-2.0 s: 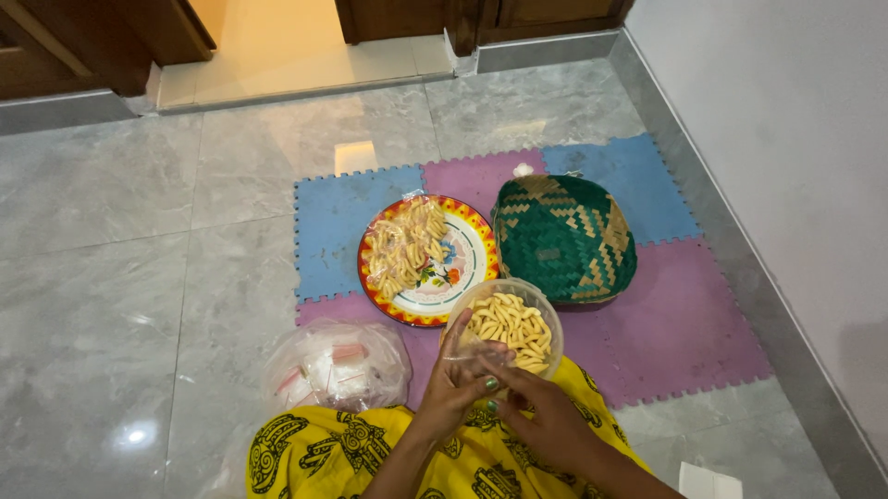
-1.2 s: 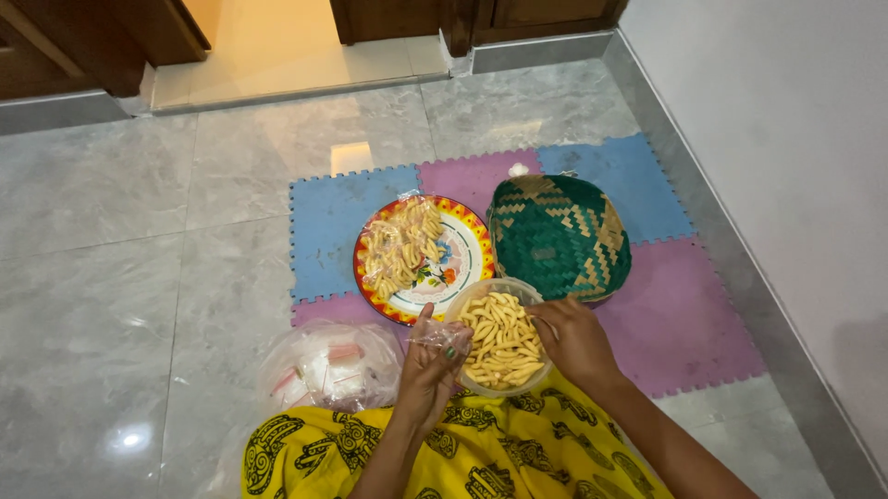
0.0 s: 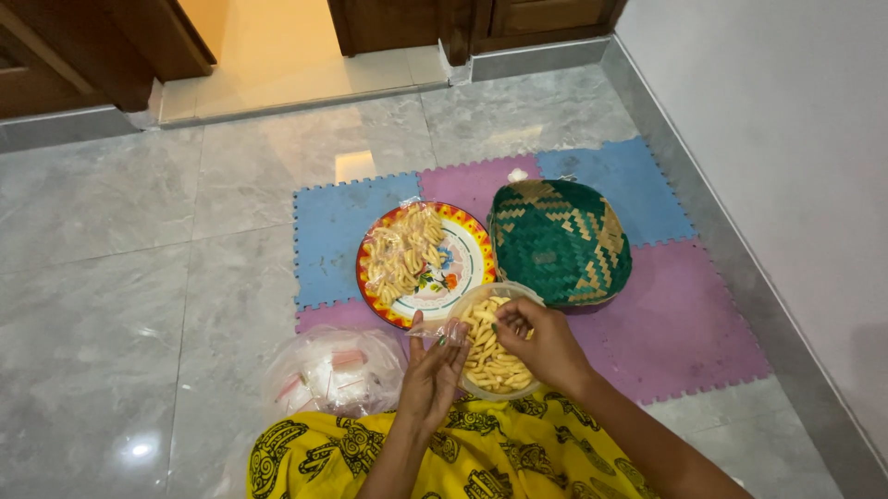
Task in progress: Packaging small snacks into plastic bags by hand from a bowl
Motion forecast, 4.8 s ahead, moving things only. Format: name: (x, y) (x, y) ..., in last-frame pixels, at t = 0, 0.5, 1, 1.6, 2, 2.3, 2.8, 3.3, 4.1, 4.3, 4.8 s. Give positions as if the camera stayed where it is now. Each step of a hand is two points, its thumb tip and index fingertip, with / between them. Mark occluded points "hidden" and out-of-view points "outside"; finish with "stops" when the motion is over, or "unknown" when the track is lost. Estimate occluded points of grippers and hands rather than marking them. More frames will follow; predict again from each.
small clear plastic bag: (440, 334) (455, 338) (469, 343) (444, 334) (443, 336) (442, 335) (443, 335) (442, 334) (444, 337) (450, 340) (460, 346)
short yellow snack stick: (498, 322) (479, 336) (483, 341) (440, 335) (439, 340) (437, 336) (439, 337) (438, 334) (434, 339) (438, 343) hidden
yellow snack stick: hidden hidden hidden hidden hidden hidden hidden (497, 295) (470, 334) (467, 343) (463, 347)
left hand: (448, 345)/(420, 313) (460, 343)/(435, 316) (471, 344)/(458, 318) (430, 327)/(436, 317) (428, 335)/(434, 325) (426, 336)/(447, 326) (428, 337)/(449, 327) (431, 337)/(440, 326) (466, 351)/(415, 312) (476, 355)/(423, 312) (486, 365)/(438, 322)
right hand: (497, 328)/(494, 320) (489, 343)/(484, 336) (500, 337)/(485, 329) (514, 328)/(510, 317) (512, 348)/(508, 343) (503, 352)/(478, 332) (483, 347)/(483, 346) (501, 303)/(498, 286) (496, 339)/(488, 327) (495, 344)/(485, 336) (489, 354)/(482, 347)

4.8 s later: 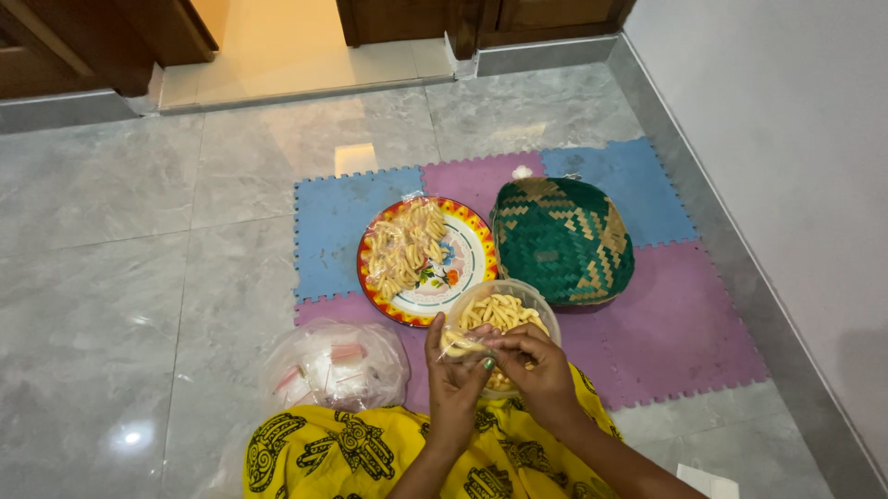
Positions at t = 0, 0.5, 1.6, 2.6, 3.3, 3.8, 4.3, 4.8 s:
small clear plastic bag: (463, 342) (462, 341) (438, 332) (442, 337) (449, 334) (466, 344) (468, 347) (467, 351)
yellow snack stick: (466, 344) (462, 342) (434, 331) (437, 335) hidden hidden hidden hidden
long curved yellow snack stick: hidden hidden hidden (484, 303) (469, 336) stops
left hand: (490, 362)/(441, 317) (485, 354)/(437, 309) (450, 346)/(416, 311) (453, 347)/(420, 315) (475, 352)/(417, 307) (492, 363)/(435, 318) (476, 356)/(444, 314) (489, 357)/(467, 319)
right hand: (493, 351)/(486, 343) (493, 354)/(472, 340) (493, 318)/(468, 304) (503, 311)/(499, 302) (502, 344)/(497, 346) (500, 349)/(496, 346) (501, 359)/(500, 368) (506, 353)/(487, 346)

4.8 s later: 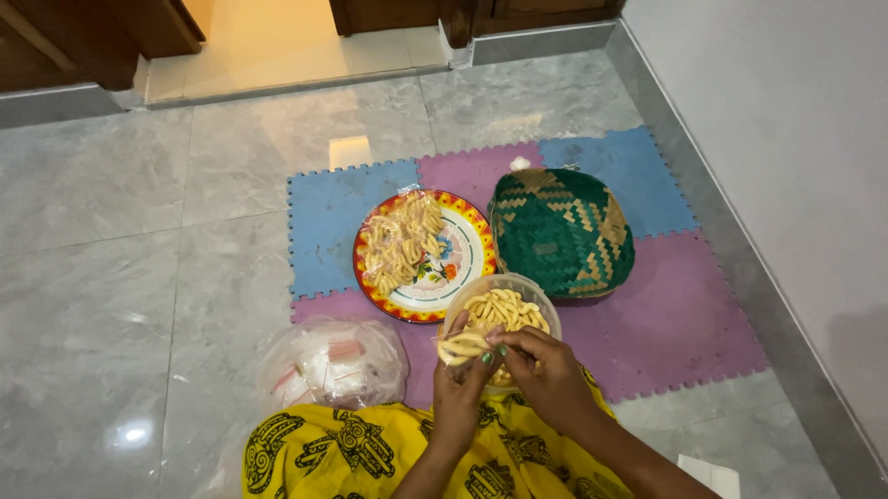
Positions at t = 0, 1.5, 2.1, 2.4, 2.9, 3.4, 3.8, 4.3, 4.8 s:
small clear plastic bag: (468, 347) (489, 366) (491, 380) (486, 376) (492, 346) (486, 341) (494, 350) (494, 352) (498, 365)
left hand: (490, 353)/(467, 314) (485, 350)/(490, 347) (490, 355)/(498, 340) (483, 352)/(492, 353) (487, 357)/(480, 327) (488, 343)/(485, 323) (501, 357)/(494, 333) (497, 362)/(494, 338) (491, 350)/(510, 352)
right hand: (507, 349)/(487, 342) (506, 361)/(502, 350) (507, 361)/(500, 363) (504, 366)/(504, 363) (516, 359)/(519, 354) (513, 359)/(514, 360) (521, 345)/(515, 335) (521, 349)/(510, 344) (520, 352)/(511, 347)

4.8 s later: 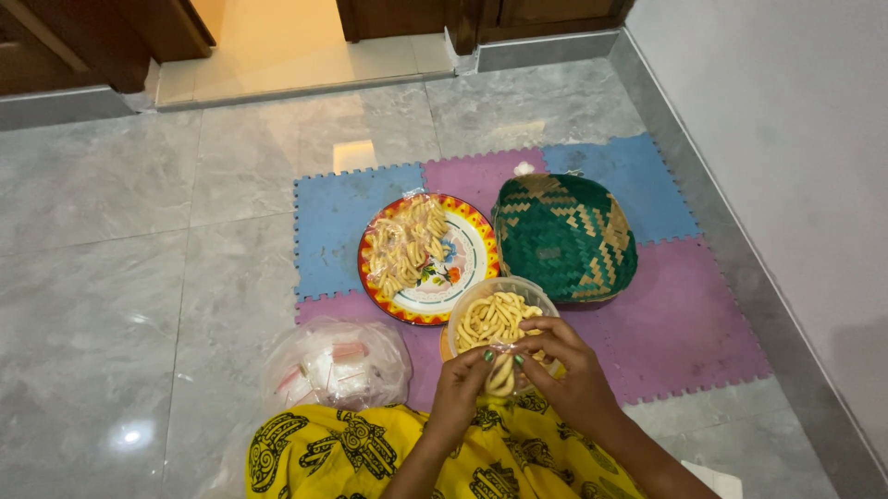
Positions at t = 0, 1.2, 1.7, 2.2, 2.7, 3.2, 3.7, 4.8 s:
small clear plastic bag: (501, 369) (489, 357) (487, 352) (486, 352) (421, 338) (430, 344) (440, 345) (446, 347)
left hand: (494, 354)/(512, 356) (454, 330)/(470, 306) (479, 349)/(471, 321) (479, 350)/(468, 320) (411, 339)/(398, 311) (423, 344)/(412, 316) (435, 345)/(423, 318) (439, 346)/(428, 318)
right hand: (522, 356)/(513, 350) (511, 367)/(512, 362) (506, 373)/(501, 356) (510, 374)/(515, 376) (513, 334)/(511, 328) (497, 327)/(494, 320) (497, 345)/(492, 339) (490, 352)/(484, 346)

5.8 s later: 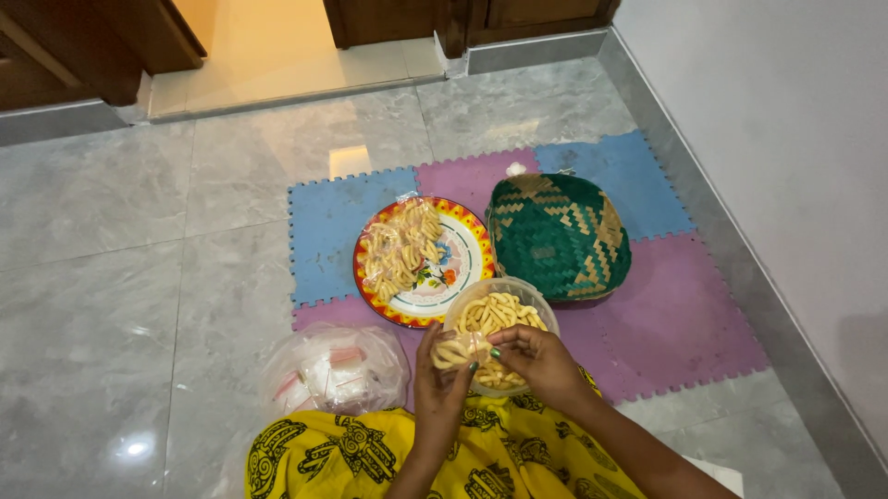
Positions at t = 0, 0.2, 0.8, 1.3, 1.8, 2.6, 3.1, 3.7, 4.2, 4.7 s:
small clear plastic bag: (459, 351) (465, 354) (472, 357) (475, 362) (485, 381) (479, 380) (485, 372) (482, 375) (487, 362) (483, 356)
yellow snack stick: (477, 345) (479, 347) (482, 352) (483, 353) (487, 360) (480, 370) hidden hidden hidden hidden
left hand: (469, 364)/(435, 324) (475, 368)/(450, 324) (482, 375)/(469, 331) (481, 374)/(474, 339) (480, 374)/(487, 359) (467, 360)/(480, 352) (472, 356)/(485, 348) (472, 361)/(485, 359) (486, 373)/(479, 331) (478, 372)/(475, 338)
right hand: (496, 348)/(488, 342) (496, 347)/(489, 343) (496, 353)/(487, 345) (497, 353)/(487, 346) (496, 355)/(487, 351) (497, 367)/(482, 365) (495, 367)/(488, 362) (485, 388)/(478, 379) (508, 350)/(499, 348) (510, 354)/(498, 344)

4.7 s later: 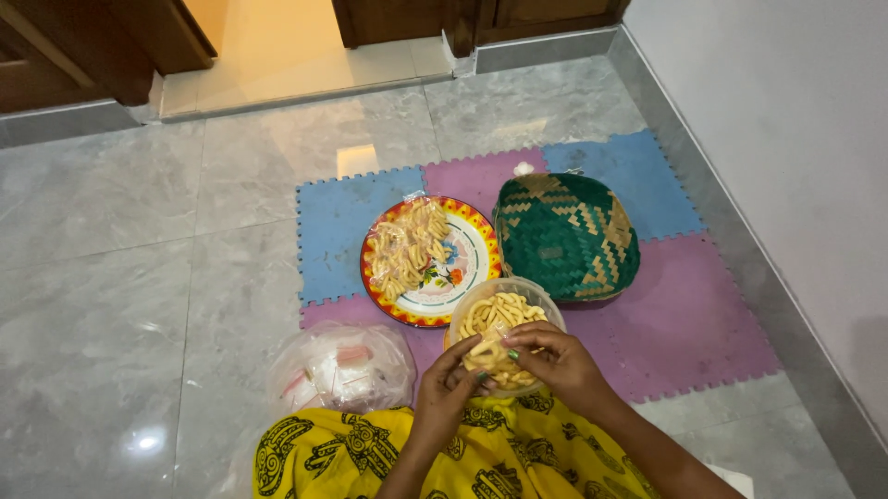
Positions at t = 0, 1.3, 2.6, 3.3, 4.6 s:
small clear plastic bag: (488, 353) (493, 364) (439, 341) (441, 348) (458, 353)
left hand: (484, 369)/(481, 336) (491, 350)/(503, 349) (430, 345)/(429, 326) (427, 345)/(426, 323) (443, 353)/(446, 329)
right hand: (515, 351)/(503, 341) (503, 371)/(489, 368) (529, 322)/(519, 313) (484, 317)/(487, 322) (498, 338)/(490, 331)

